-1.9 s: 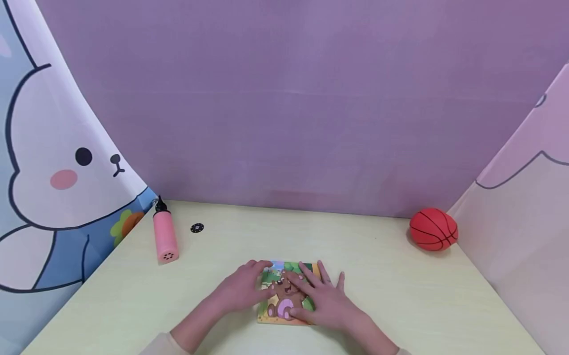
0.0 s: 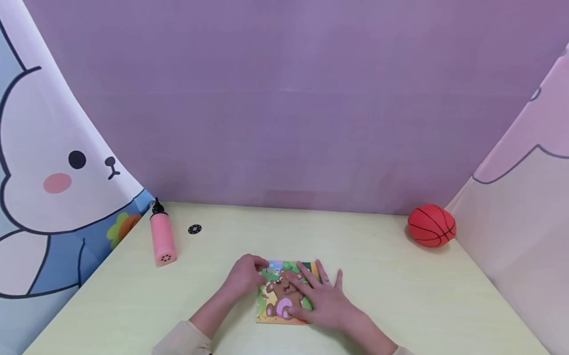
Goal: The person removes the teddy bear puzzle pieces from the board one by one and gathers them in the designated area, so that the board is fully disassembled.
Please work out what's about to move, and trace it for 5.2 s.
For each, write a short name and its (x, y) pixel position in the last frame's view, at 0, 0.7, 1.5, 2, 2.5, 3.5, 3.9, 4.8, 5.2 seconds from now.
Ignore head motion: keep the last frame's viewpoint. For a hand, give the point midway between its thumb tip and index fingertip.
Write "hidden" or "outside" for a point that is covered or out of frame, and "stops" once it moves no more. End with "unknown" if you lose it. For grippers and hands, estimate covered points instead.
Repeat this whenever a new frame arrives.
blue sky and green corner puzzle piece: (272, 270) (272, 270) (272, 266) (255, 263) (231, 265) (200, 266) stops
left hand: (265, 275) (266, 273) (265, 265) (246, 258) (222, 259) (192, 260) (186, 261) (203, 258) (225, 261)

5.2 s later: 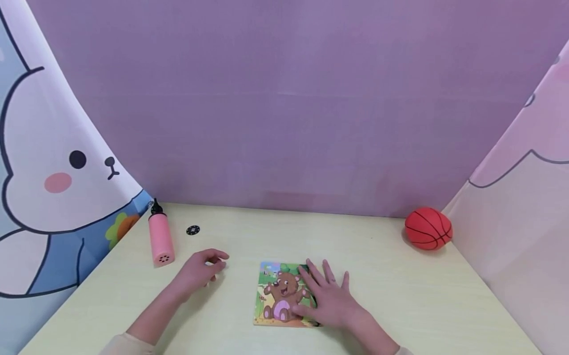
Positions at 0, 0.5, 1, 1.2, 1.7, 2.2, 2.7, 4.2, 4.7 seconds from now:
bear forehead and trees puzzle piece: (288, 271) (288, 271) (288, 271) (288, 271) (288, 271) (288, 271) (287, 271) (281, 269) (268, 269)
left hand: (223, 262) (252, 267) (270, 271) (276, 272) (277, 275) (277, 278) (279, 280) (271, 269) (257, 269)

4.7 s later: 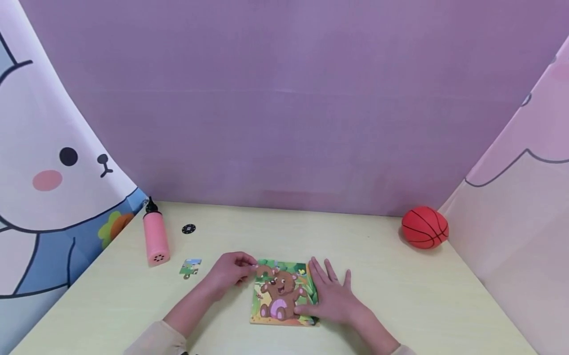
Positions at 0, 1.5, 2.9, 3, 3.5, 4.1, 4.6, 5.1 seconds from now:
bear forehead and trees puzzle piece: (265, 268) (223, 270) (215, 269) stops
left hand: (254, 269) (211, 269) (209, 260) (215, 261) (247, 269) (275, 278) (289, 280) (294, 276)

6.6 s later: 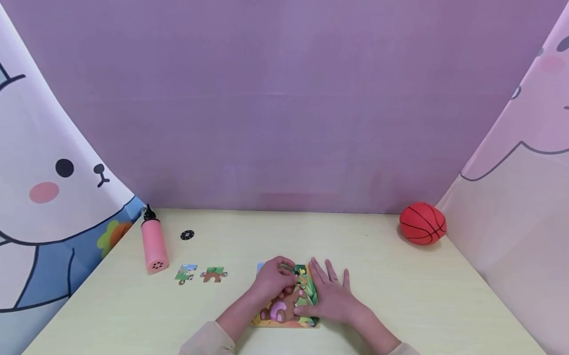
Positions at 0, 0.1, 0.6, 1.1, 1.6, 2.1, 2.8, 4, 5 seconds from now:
dark green and orange corner puzzle piece: (300, 272) (301, 272) (298, 272) (294, 272) (279, 271) (262, 270) (243, 272) stops
left hand: (295, 275) (295, 274) (293, 272) (286, 269) (271, 268) (253, 267) (235, 271) (248, 274) (264, 290)

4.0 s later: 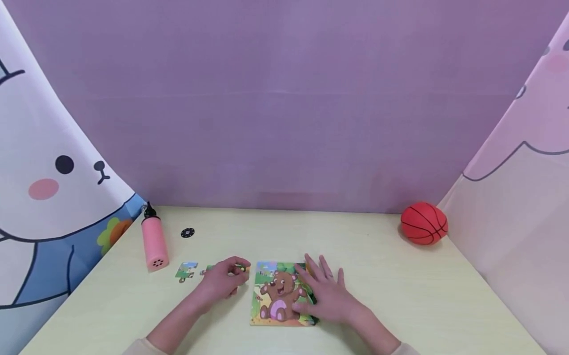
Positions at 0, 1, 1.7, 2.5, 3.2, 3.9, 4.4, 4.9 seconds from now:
bear paw and cheek puzzle piece: (265, 289) (265, 289) (268, 289) (268, 288) (263, 286) (230, 284) (206, 291) (191, 294)
left hand: (248, 272) (264, 289) (262, 291) (262, 284) (256, 280) (219, 279) (197, 283) (181, 287)

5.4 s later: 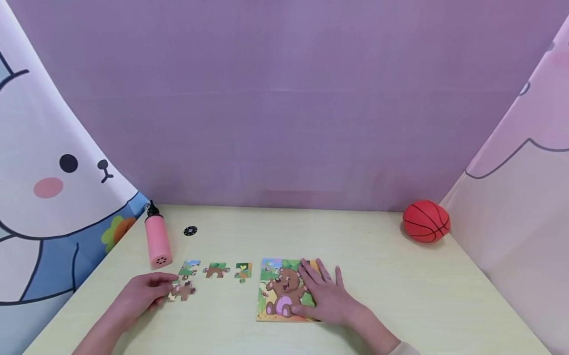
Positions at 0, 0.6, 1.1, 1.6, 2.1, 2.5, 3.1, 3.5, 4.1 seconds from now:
left hand: (172, 284) (175, 276) (219, 276) (249, 278) (274, 282) (285, 283) (288, 286) (289, 283) (287, 278)

